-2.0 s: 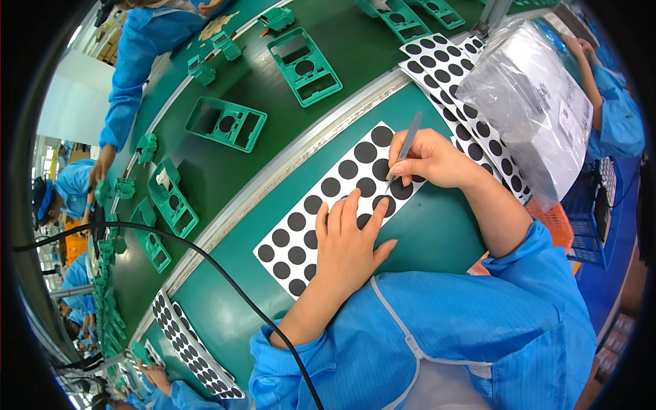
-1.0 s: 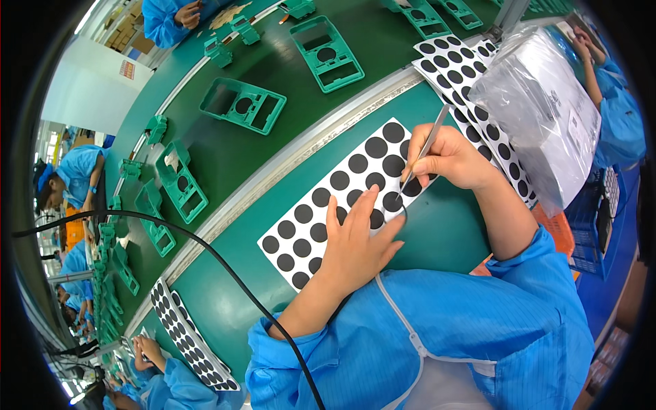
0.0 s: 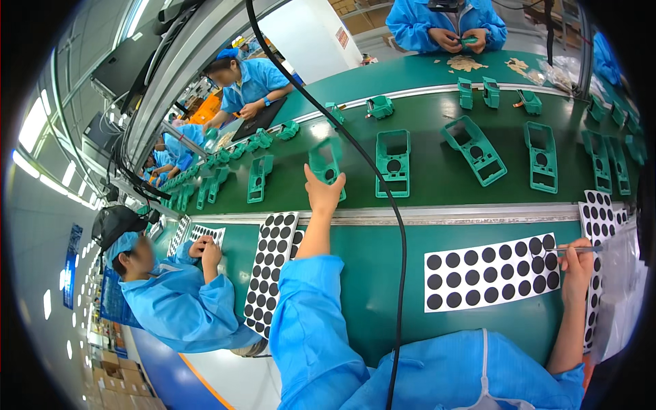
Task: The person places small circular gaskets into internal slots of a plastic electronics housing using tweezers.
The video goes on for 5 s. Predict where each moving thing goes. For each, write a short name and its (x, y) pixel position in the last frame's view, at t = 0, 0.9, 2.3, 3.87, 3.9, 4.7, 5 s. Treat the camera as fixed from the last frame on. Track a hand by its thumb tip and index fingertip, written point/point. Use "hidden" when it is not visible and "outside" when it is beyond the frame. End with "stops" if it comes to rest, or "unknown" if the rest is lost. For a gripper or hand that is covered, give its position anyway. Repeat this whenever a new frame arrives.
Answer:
metal tweezers: (577, 249) (530, 283) (523, 282) stops
green plastic housing: (327, 167) (475, 270) stops
thin black ring gasket: (539, 249) (476, 277) (472, 279) stops
left hand: (348, 178)/(305, 165) (451, 322)/(441, 267) (450, 298)/(460, 270) (450, 297)/(466, 278) (449, 296)/(466, 277) (451, 293)/(471, 273) (452, 294)/(472, 273)
right hand: (570, 246)/(571, 247) (517, 279)/(519, 276) (506, 278)/(506, 277) (502, 276)/(504, 275) stops

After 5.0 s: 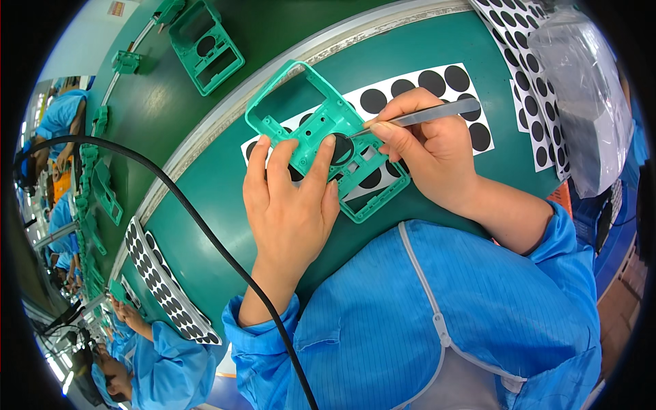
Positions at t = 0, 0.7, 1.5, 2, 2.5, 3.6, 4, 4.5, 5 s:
metal tweezers: (418, 117) (419, 130) (416, 147) (421, 161) (417, 163) (485, 75) (487, 53) (482, 58) (483, 59)
green plastic housing: (328, 141) (325, 142) (324, 142) (325, 143) (326, 140) (170, 70) (178, 49) stops
thin black ring gasket: (338, 150) (328, 153) (325, 154) (322, 155) (325, 150) (206, 42) (172, 18) stops
left hand: (325, 185)/(331, 146) (322, 182)/(336, 145) (322, 181)/(340, 144) (324, 181)/(339, 144) (334, 188)/(336, 170) (161, 85)/(139, 82) (412, 139)/(411, 88) (427, 121)/(423, 80) (426, 120)/(422, 81)
right hand: (376, 128)/(380, 124) (379, 137)/(380, 132) (376, 149)/(377, 140) (381, 158)/(378, 151) (379, 166)/(378, 161) (447, 73)/(447, 66) (462, 48)/(460, 52) (455, 57)/(457, 59) (457, 60)/(459, 62)

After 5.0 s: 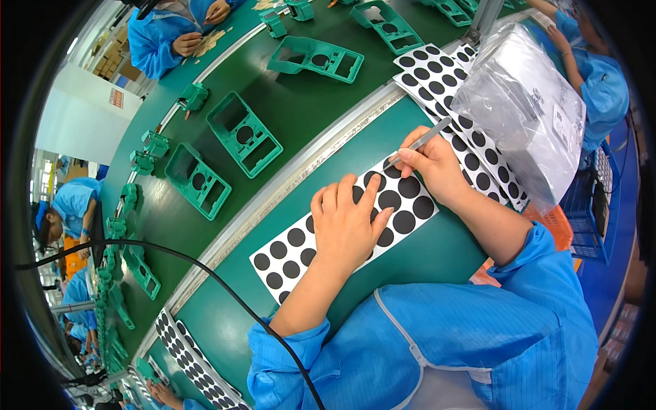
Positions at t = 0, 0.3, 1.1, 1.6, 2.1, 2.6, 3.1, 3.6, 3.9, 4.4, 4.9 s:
metal tweezers: (420, 141) (418, 145) (433, 122) (440, 111) (429, 96) (387, 124) (385, 120) (377, 116) (378, 116) (389, 119) (401, 131)
thin black ring gasket: (375, 181) (374, 182) (389, 149) (401, 131) (386, 118) (344, 149) (346, 144) (359, 135) (365, 133) hidden hidden
left hand: (386, 210)/(376, 180) (381, 209)/(364, 180) (383, 199)/(362, 170) (262, 209)/(254, 201) (268, 212)/(253, 197) (269, 215)/(258, 200) (268, 214)/(261, 199) (268, 215)/(260, 202) (249, 216)/(231, 204) (141, 303)/(134, 305) (146, 301)/(136, 300)
right hand: (399, 152)/(402, 153) (401, 155)/(403, 156) (427, 122)/(426, 122) (436, 109)/(432, 108) (426, 97)/(422, 98) (381, 124)/(376, 123) (380, 120)/(375, 118) (383, 115)/(374, 114) (385, 115)/(375, 113) (397, 117)/(385, 115) (407, 125)/(395, 119)

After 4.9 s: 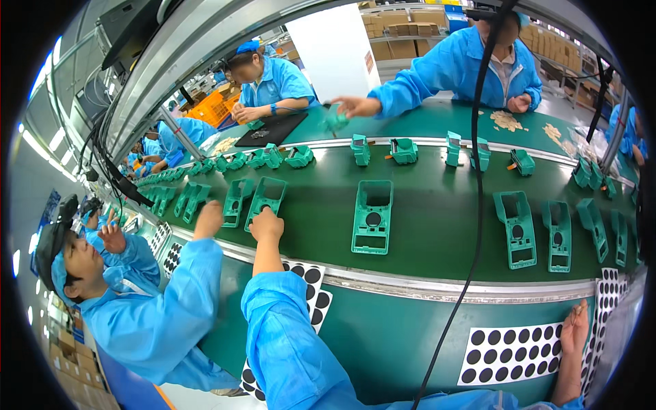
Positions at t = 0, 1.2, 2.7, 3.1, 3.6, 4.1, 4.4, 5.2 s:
metal tweezers: (578, 307) (585, 318) (566, 361) (566, 363) (565, 364) (563, 366) (560, 374) (556, 380)
green plastic housing: (265, 202) (527, 342) (565, 346) (560, 346) stops
left hand: (277, 222)/(265, 210) (508, 353)/(508, 332) (512, 378)/(527, 347) (508, 381)/(525, 359) (511, 375)/(530, 354) stops
right hand: (583, 307)/(581, 298) (590, 318)/(590, 311) (558, 358)/(560, 356) (556, 359)/(556, 357) (554, 359)/(555, 357) (552, 361)/(554, 357) (549, 367)/(552, 362) (545, 371)/(549, 366)

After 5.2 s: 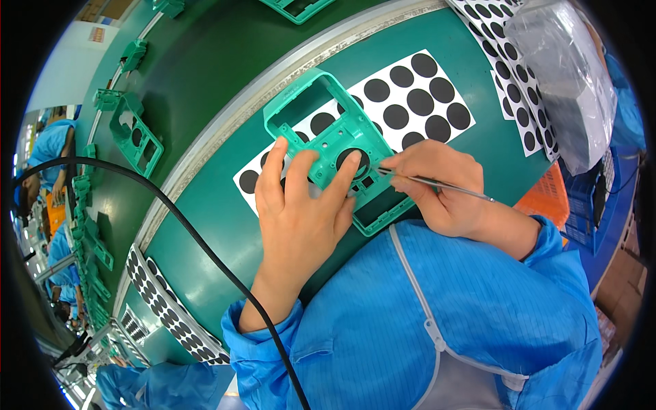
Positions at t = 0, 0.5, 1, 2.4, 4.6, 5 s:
metal tweezers: (436, 183) (423, 184) (420, 184) (437, 180) (428, 212) (430, 207)
left hand: (342, 201)/(352, 164) (355, 220)/(341, 182) (354, 220)/(341, 186) (373, 210)/(363, 169) (382, 205)/(363, 172) (379, 204)/(365, 170)
right hand: (394, 176)/(394, 168) (386, 187)/(385, 178) (385, 188)/(384, 181) (403, 172)/(404, 173) (391, 184)/(400, 184) (391, 178)/(399, 179)

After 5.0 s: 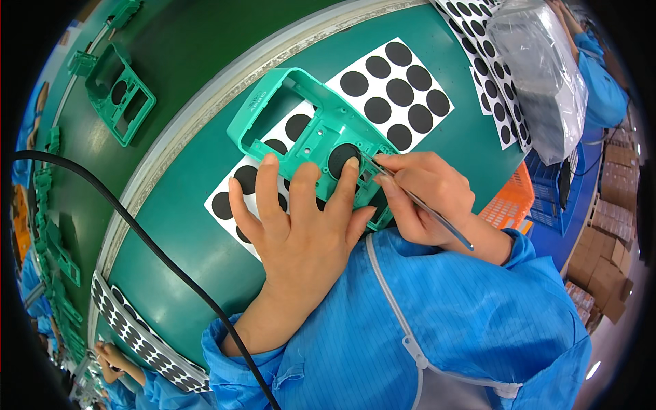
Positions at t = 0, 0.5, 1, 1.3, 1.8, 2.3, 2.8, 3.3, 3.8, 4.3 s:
metal tweezers: (423, 205) (426, 197) (435, 174) (437, 157) (429, 196) (432, 185) (437, 156) (431, 195) (432, 185) (435, 187)
right hand: (379, 178)/(390, 178) (383, 175)/(390, 175) (400, 164)/(401, 162) (405, 156)/(410, 152) (389, 173)/(399, 171) (393, 175)/(399, 173) (405, 153)/(408, 150) (388, 178)/(398, 175) (387, 177)/(396, 174) (393, 174)/(399, 172)

